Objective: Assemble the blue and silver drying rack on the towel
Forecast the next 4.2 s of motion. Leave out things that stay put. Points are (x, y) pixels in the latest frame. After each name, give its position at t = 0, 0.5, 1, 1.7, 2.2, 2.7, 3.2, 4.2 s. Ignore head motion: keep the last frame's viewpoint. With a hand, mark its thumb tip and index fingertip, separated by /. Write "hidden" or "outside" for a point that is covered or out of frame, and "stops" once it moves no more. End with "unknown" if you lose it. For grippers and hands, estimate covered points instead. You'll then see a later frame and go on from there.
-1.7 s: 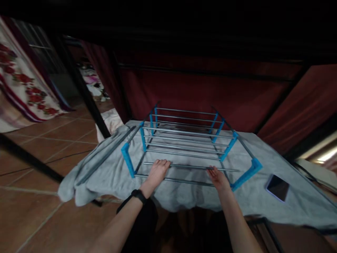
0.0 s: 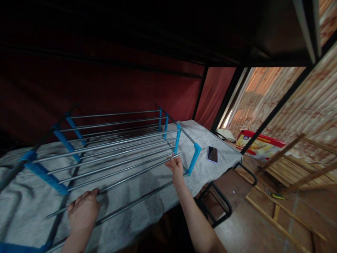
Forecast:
silver metal rod: (129, 178) (128, 178) (132, 178) (141, 178) (134, 174) (118, 175) (136, 157) (132, 178)
left hand: (92, 202)/(99, 192) (91, 200)/(100, 192) (99, 194)/(102, 189) (115, 191)/(121, 184) (128, 187)/(128, 181) (128, 176)/(134, 170) (129, 168)/(134, 157) (130, 182)/(134, 176)
right hand: (171, 158)/(173, 157) (176, 158)/(180, 154) (173, 159)/(175, 158) (160, 170)/(162, 169) (157, 168)/(159, 167) (150, 169)/(146, 172) (150, 171)/(150, 169) (160, 163)/(161, 163)

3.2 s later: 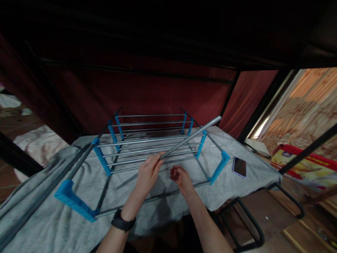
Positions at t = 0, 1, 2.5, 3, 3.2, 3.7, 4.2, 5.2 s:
silver metal rod: (167, 154) (158, 172) (157, 174) (162, 175) (162, 175) (163, 175) (162, 176) (157, 175)
left hand: (162, 162)/(165, 153) (157, 175)/(160, 171) (154, 178)/(155, 176) (154, 180)/(156, 177) (155, 181)/(156, 179) (154, 181)/(155, 179) (155, 181)/(156, 179) (154, 177)/(153, 177)
right hand: (175, 169)/(175, 168) (184, 164)/(185, 164) (180, 167)/(183, 166) (183, 167)/(187, 167) (184, 168)/(187, 168) (185, 170)/(189, 167) (185, 168)/(188, 168) (186, 164)/(188, 166)

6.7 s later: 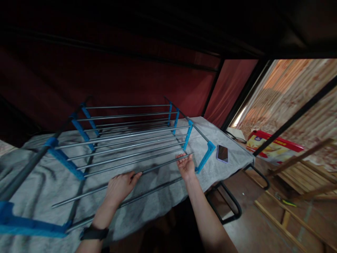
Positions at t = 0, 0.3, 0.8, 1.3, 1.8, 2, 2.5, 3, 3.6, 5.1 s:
silver metal rod: (141, 173) (146, 173) (144, 174) (144, 173) (145, 172) (147, 172) (150, 172) (151, 173) (144, 172) (139, 172)
left hand: (140, 175)/(134, 180) (146, 175)/(143, 176) (143, 177)/(135, 181) (138, 176)/(134, 178) (138, 176)/(127, 181) (139, 178)/(130, 181) (131, 179)/(122, 183) (131, 182)/(119, 186) (119, 182)/(123, 182) (140, 176)/(138, 170)
right hand: (191, 156)/(185, 156) (181, 157)/(175, 160) (182, 158)/(176, 162) (184, 157)/(176, 158) (186, 156)/(180, 161) (188, 159)/(182, 161) (190, 161)/(184, 162) (189, 160)/(184, 161) (174, 160)/(176, 160) (185, 156)/(183, 156)

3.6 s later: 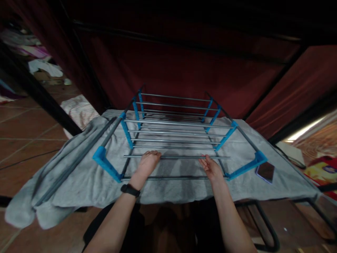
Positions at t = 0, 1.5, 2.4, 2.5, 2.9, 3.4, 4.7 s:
silver metal rod: (177, 157) (175, 156) (186, 168) (187, 169) (199, 170) (200, 170) (200, 166)
left hand: (157, 159)/(159, 160) (176, 160)/(175, 154) (180, 173)/(182, 168) (174, 176)/(175, 173) (176, 181)/(174, 173) (178, 177)/(176, 171) (179, 174)/(178, 166)
right hand: (205, 157)/(208, 157) (218, 156)/(217, 156) (223, 156)/(225, 160) (222, 157)/(222, 159) (243, 162)/(236, 159) (245, 162)/(239, 159) (247, 160)/(239, 158)

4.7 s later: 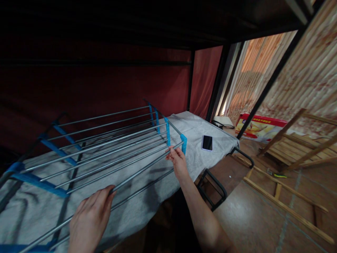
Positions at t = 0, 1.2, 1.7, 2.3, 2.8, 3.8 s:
silver metal rod: (134, 176) (108, 180) (107, 178) (111, 175) (114, 173) (116, 177)
left hand: (114, 197)/(113, 189) (102, 188)/(111, 184) (103, 188)/(111, 183) outside outside outside
right hand: (172, 149)/(170, 149) (181, 152)/(189, 141) (154, 165)/(150, 151) (139, 169)/(132, 165) (138, 168)/(132, 165) (138, 171)/(132, 168)

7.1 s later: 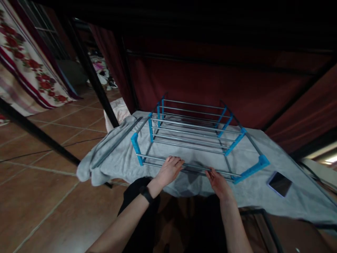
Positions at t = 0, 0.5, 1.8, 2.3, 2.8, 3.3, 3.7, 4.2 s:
silver metal rod: (189, 166) (186, 165) (185, 166) (183, 165) (182, 163) (181, 164) (182, 164) (187, 170)
left hand: (181, 169)/(185, 165) (141, 153)/(137, 149) (138, 156)/(141, 154) (138, 156)/(141, 153) (136, 153)/(140, 152) (137, 154)/(140, 152) stops
right hand: (212, 170)/(213, 170) (213, 170)/(213, 170) (210, 170)/(208, 172) (147, 163)/(145, 158) (147, 159)/(139, 152) (147, 158)/(138, 152) (148, 157)/(139, 151) (150, 167)/(142, 163)

